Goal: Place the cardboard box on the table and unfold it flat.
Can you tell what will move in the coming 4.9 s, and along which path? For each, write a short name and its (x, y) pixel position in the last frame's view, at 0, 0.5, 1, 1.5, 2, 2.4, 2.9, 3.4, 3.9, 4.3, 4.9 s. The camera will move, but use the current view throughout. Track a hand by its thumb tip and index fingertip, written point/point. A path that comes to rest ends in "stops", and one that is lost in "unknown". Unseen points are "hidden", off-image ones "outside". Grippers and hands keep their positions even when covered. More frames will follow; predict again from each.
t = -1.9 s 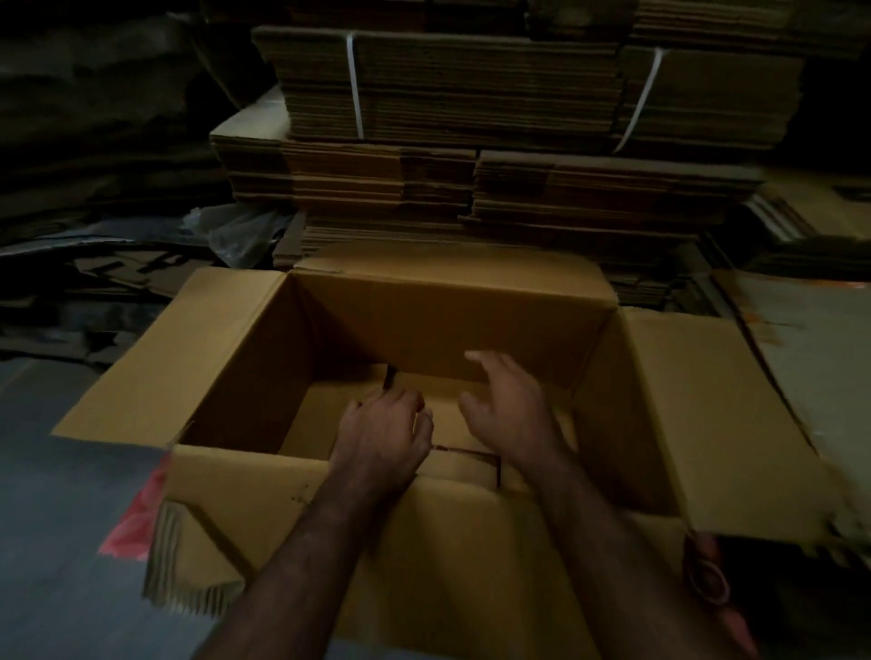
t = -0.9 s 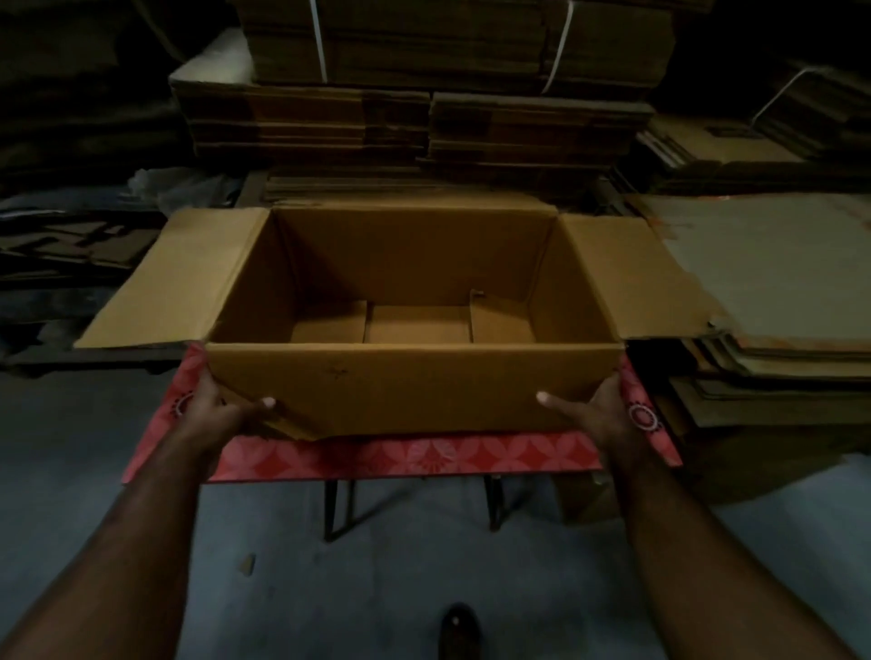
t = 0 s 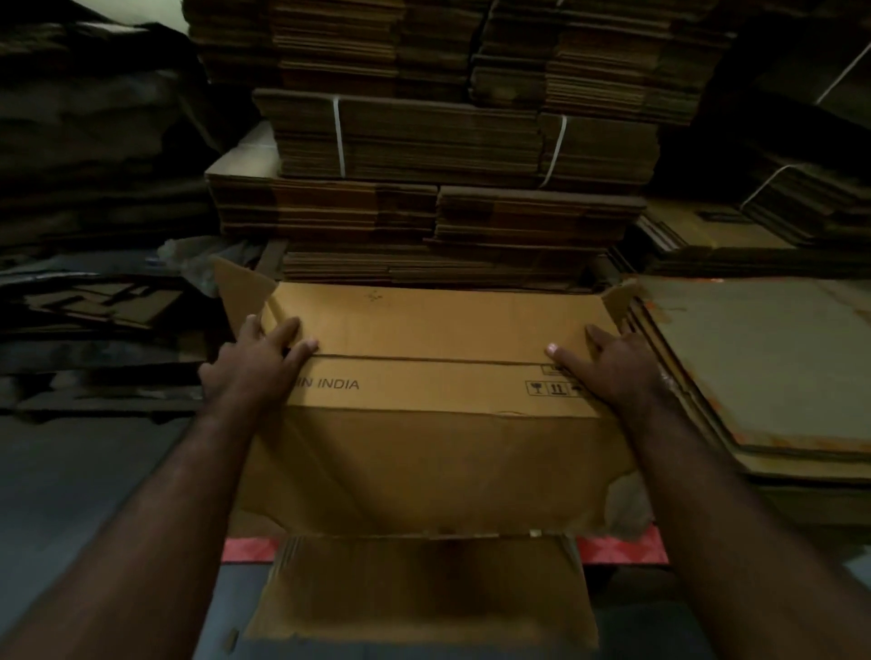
brown boAt cardboard box: (429, 429) (432, 420) (433, 430) (410, 511) (435, 407) (436, 401) (430, 448) (465, 432) (483, 404) (443, 405) (390, 443)
left hand: (313, 339)/(292, 314) (311, 331)/(272, 287) (248, 448)/(188, 432) (122, 362)/(97, 358) (430, 383)/(403, 335) (413, 401)/(409, 346) (406, 418)/(403, 357) (413, 424)/(408, 355) (310, 421)/(250, 365) (214, 402)/(174, 417) (157, 476)/(154, 508)
right hand: (548, 343)/(593, 325) (550, 335)/(606, 312) (442, 536)/(479, 416) (511, 441)/(535, 391) (474, 405)/(496, 328) (515, 417)/(514, 339) (701, 525)/(696, 448) (449, 354)/(458, 318) (442, 348)/(451, 323) (403, 356)/(417, 323) (309, 475)/(327, 441)

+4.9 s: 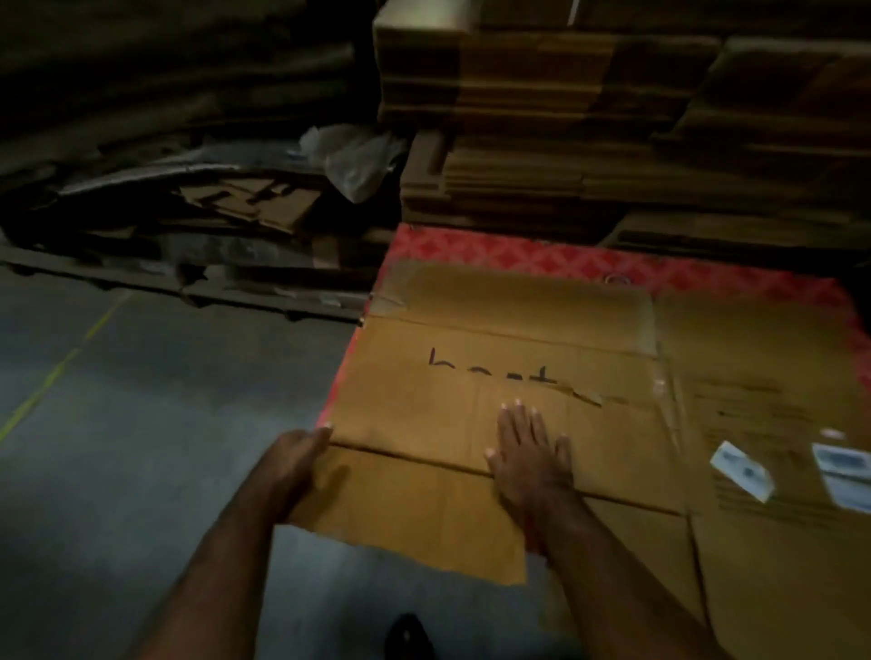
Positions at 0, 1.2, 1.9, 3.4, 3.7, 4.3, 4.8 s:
brown boAt cardboard box: (599, 429) (598, 418) (607, 401) hidden hidden outside outside
left hand: (333, 422)/(327, 450) (360, 490)/(391, 491) (465, 504)/(451, 497) outside/(524, 73) unknown
right hand: (489, 443)/(505, 403) (491, 542)/(503, 489) (752, 565)/(753, 557) unknown

